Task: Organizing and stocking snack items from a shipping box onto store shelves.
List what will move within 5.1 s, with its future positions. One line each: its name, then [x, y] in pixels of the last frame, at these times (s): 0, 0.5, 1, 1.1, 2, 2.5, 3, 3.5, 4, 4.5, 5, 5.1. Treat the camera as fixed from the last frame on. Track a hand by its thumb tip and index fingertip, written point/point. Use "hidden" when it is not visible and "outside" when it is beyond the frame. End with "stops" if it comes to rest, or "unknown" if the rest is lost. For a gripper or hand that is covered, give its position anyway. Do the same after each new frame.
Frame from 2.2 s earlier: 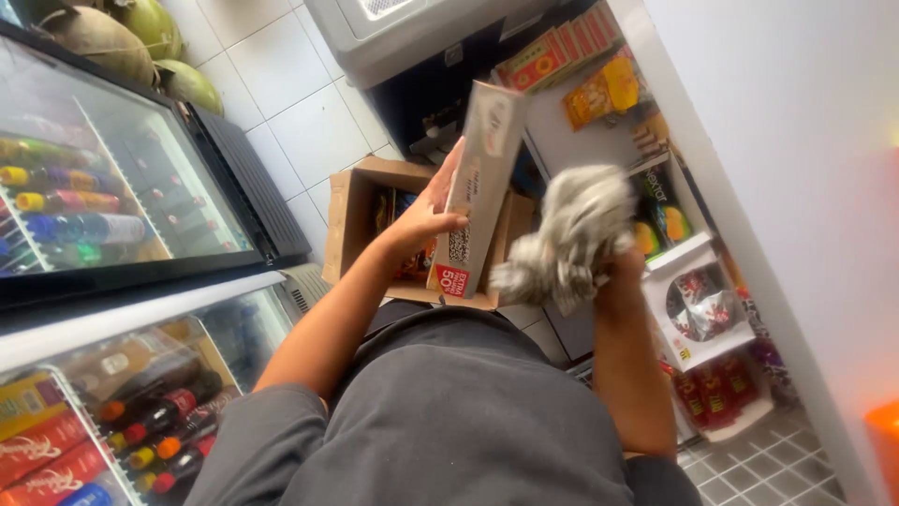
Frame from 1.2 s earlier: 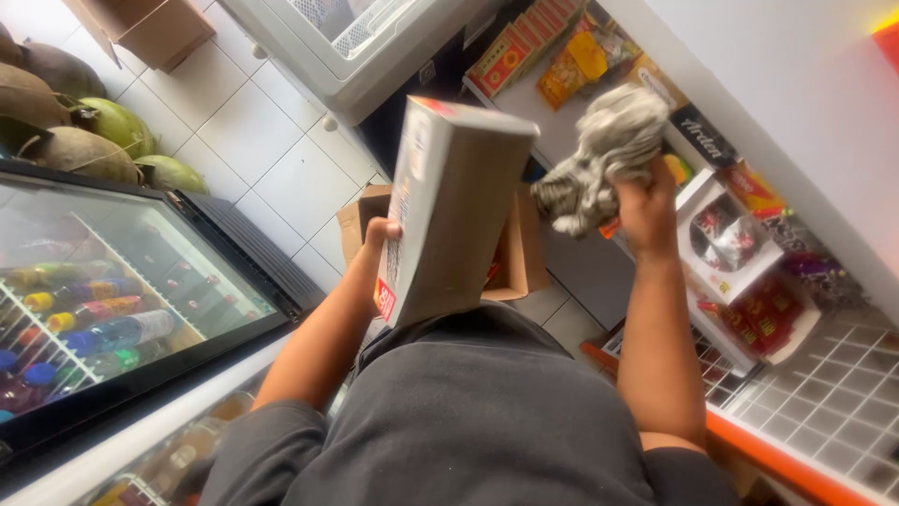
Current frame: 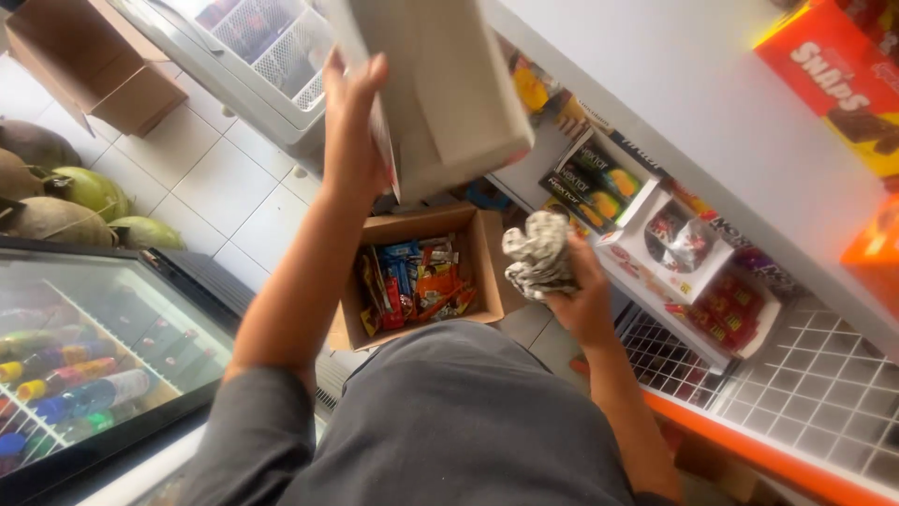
white cardboard snack display box: [433, 84] [588, 31] hidden hidden hidden hidden hidden hidden hidden hidden hidden hidden
checkered cleaning cloth: [539, 254] [594, 266] [584, 258] [532, 277] [494, 294] [512, 281] [401, 238] [418, 277] [390, 204] [439, 281] [550, 288] [562, 286]
silver and red snack stick: hidden hidden hidden hidden hidden [417, 263] [384, 236] [387, 216] [413, 263] [395, 191] [601, 105] [636, 108]
left hand: [375, 70]/[353, 34] outside [412, 158]/[425, 170] [406, 225]/[415, 228] [457, 256]/[458, 245] [425, 276]/[430, 273] [388, 231]/[409, 228] [383, 218]/[395, 197] [396, 202]/[437, 213] [392, 195]/[410, 178] [589, 151]/[598, 72] [623, 131]/[635, 72]
right hand: [536, 285]/[541, 245] [586, 288]/[606, 252] [588, 273]/[599, 251] [544, 282]/[554, 269] [492, 301]/[504, 282] [513, 286]/[531, 257] [388, 271]/[390, 220] [402, 292]/[422, 248] [366, 236]/[387, 182] [418, 300]/[434, 256] [533, 301]/[551, 272] [542, 298]/[562, 267]

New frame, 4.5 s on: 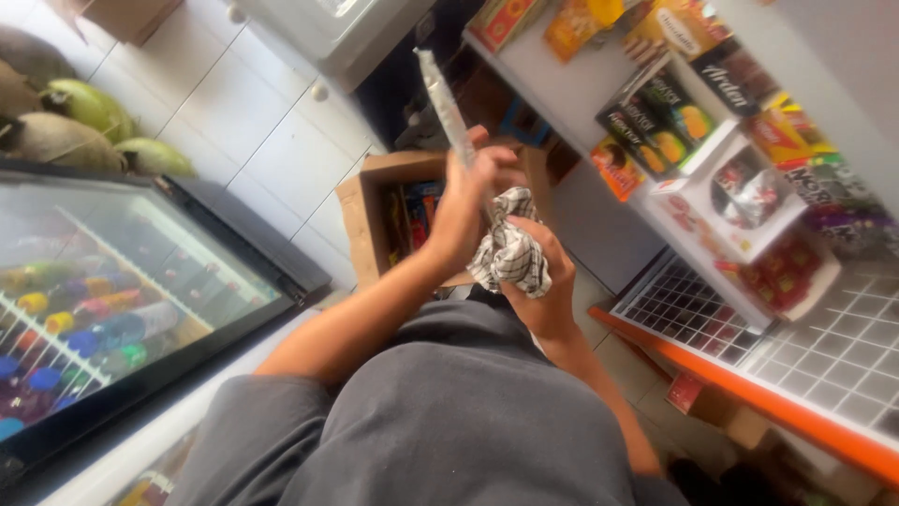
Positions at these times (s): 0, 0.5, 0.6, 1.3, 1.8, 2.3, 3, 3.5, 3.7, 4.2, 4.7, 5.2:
checkered cleaning cloth: [510, 249] [622, 257] [637, 255] [621, 242] [501, 251] [493, 241] [471, 262] [465, 242] [479, 218] [480, 213] [526, 199] [541, 263]
silver and red snack stick: [461, 148] [745, 47] [775, 52] hidden hidden hidden hidden hidden hidden hidden hidden hidden
silver and red snack stick: hidden hidden hidden hidden hidden hidden [449, 225] [458, 199] [471, 223] [462, 194] [476, 205] [542, 124]
left hand: [460, 152]/[475, 132] [726, 105]/[743, 4] [761, 81]/[776, 7] unknown
right hand: [484, 268]/[507, 222] [602, 270]/[625, 240] [613, 268]/[640, 235] [606, 246]/[630, 220] [493, 247]/[498, 234] [485, 221]/[501, 213] [465, 278]/[460, 261] [435, 281]/[435, 240] [462, 238]/[464, 199] [449, 235]/[456, 202] [513, 205]/[531, 169] [520, 259]/[541, 247]

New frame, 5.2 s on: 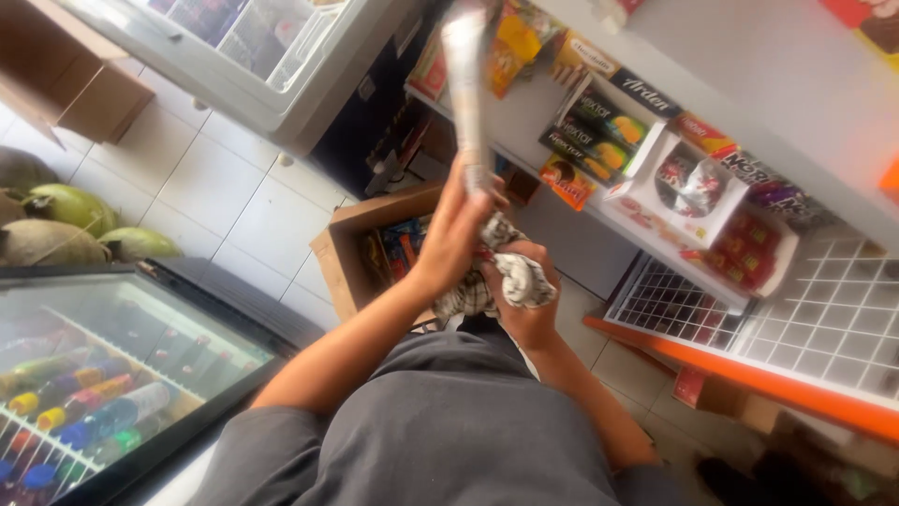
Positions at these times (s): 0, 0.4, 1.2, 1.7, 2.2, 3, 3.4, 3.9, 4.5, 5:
checkered cleaning cloth: [503, 271] [590, 254] [485, 282] [463, 256] [466, 263] [469, 259] [503, 211] [462, 311] [458, 292] [595, 256]
silver and red snack stick: [472, 141] outside hidden hidden hidden hidden hidden hidden hidden hidden
silver and red snack stick: hidden hidden hidden hidden [441, 240] [456, 267] [450, 261] [397, 211] [425, 162] outside
left hand: [463, 185]/[479, 155] [680, 28]/outside [456, 226]/[452, 205] [400, 308]/[397, 298] [400, 303]/[394, 290] [441, 240]/[460, 234] [449, 246]/[463, 219] [381, 185]/[392, 160] [437, 192]/[429, 151] outside
right hand: [482, 271]/[500, 256] [597, 249]/[605, 237] [473, 272]/[482, 256] [449, 234]/[458, 229] [463, 247]/[471, 242] [456, 267]/[462, 236] [487, 216]/[496, 192] [457, 336]/[447, 311] [457, 301]/[456, 257] [591, 251]/[601, 229]

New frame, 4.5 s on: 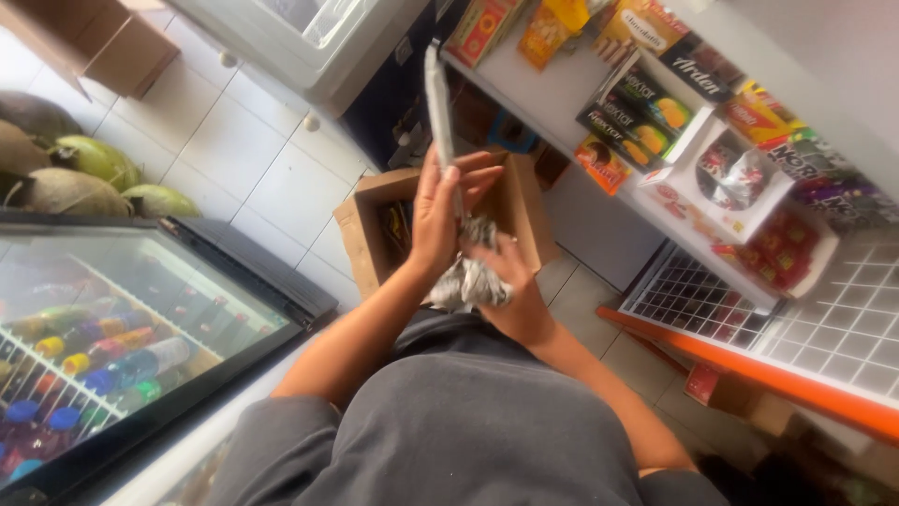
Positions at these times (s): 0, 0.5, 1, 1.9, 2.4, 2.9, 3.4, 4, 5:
checkered cleaning cloth: [471, 273] [611, 247] [617, 235] [468, 218] [460, 240] [474, 238] [458, 264] [474, 249] [483, 264]
silver and red snack stick: [445, 141] outside hidden hidden hidden hidden hidden hidden hidden
silver and red snack stick: hidden hidden hidden hidden [419, 210] [418, 237] [404, 217] [459, 169] [424, 175]
left hand: [455, 172]/[450, 130] outside unknown
right hand: [469, 283]/[471, 237] [606, 242]/[619, 220] [609, 231]/[618, 220] [465, 205]/[473, 199] [463, 241]/[462, 231] [471, 239]/[479, 220] [456, 293]/[443, 266] [449, 254]/[465, 217] [457, 274]/[466, 245]

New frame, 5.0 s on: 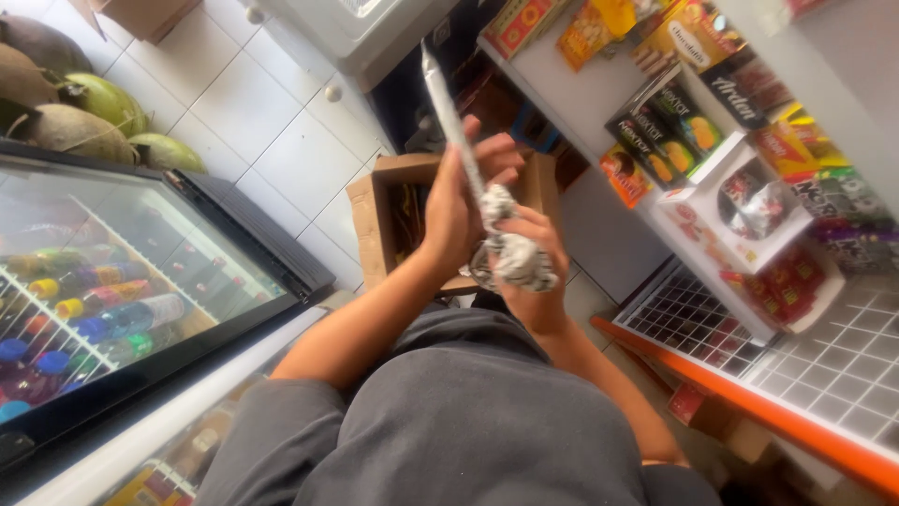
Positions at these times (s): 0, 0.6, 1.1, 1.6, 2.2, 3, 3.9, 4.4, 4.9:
checkered cleaning cloth: [511, 249] [647, 248] [644, 235] [491, 252] [488, 224] [526, 249] [500, 301] [535, 248] [634, 256]
silver and red snack stick: [459, 145] outside hidden hidden hidden hidden hidden hidden hidden
silver and red snack stick: hidden hidden hidden hidden hidden [451, 190] [468, 164] [498, 123] outside
left hand: [457, 153]/[477, 121] [784, 17]/outside [812, 36]/outside [433, 217]/[437, 207] [400, 262]/[401, 252] [453, 169]/[451, 144] [463, 134]/[490, 117] [485, 103]/[523, 76] [771, 32]/outside
right hand: [480, 257]/[496, 226] [627, 243]/[654, 226] [627, 228]/[651, 212] [484, 236]/[489, 228] [483, 207]/[496, 200] [507, 256]/[511, 230] [493, 305]/[497, 275] [499, 249]/[539, 203] [622, 248]/[643, 227]

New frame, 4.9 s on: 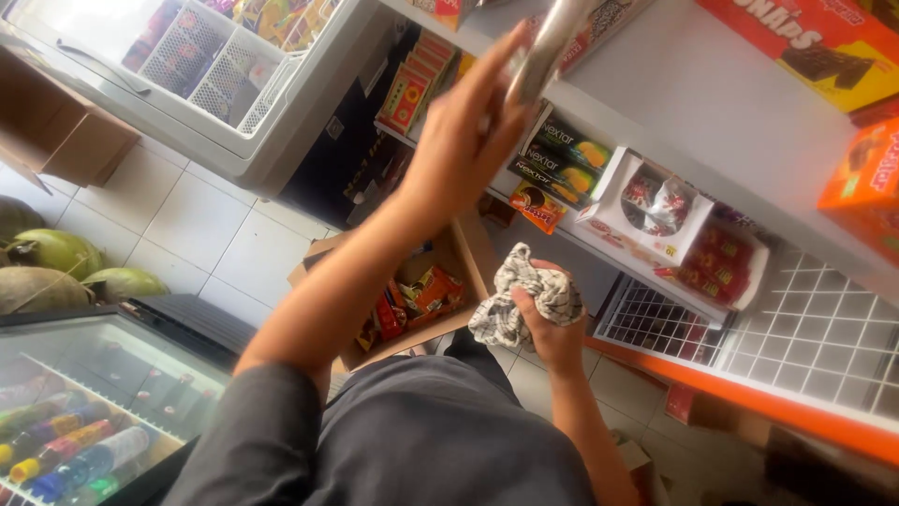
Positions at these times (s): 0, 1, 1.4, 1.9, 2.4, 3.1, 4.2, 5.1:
checkered cleaning cloth: [527, 298] [434, 293] [419, 308] [433, 290] [417, 320] [439, 325] [513, 309] [551, 292]
silver and red snack stick: hidden hidden hidden [415, 261] [387, 283] [392, 300] [482, 150] hidden
left hand: [526, 113]/[520, 47] [351, 313]/[348, 296] [338, 353]/[336, 337] [350, 338]/[346, 321] [363, 293]/[369, 260] [335, 264]/[373, 253] [490, 187]/[495, 144] unknown
right hand: [513, 294]/[527, 269] [429, 286]/[426, 265] [405, 299]/[414, 280] [420, 279]/[429, 274] [418, 318]/[407, 284] [432, 344]/[425, 321] [498, 320]/[505, 283] [541, 291]/[549, 269]

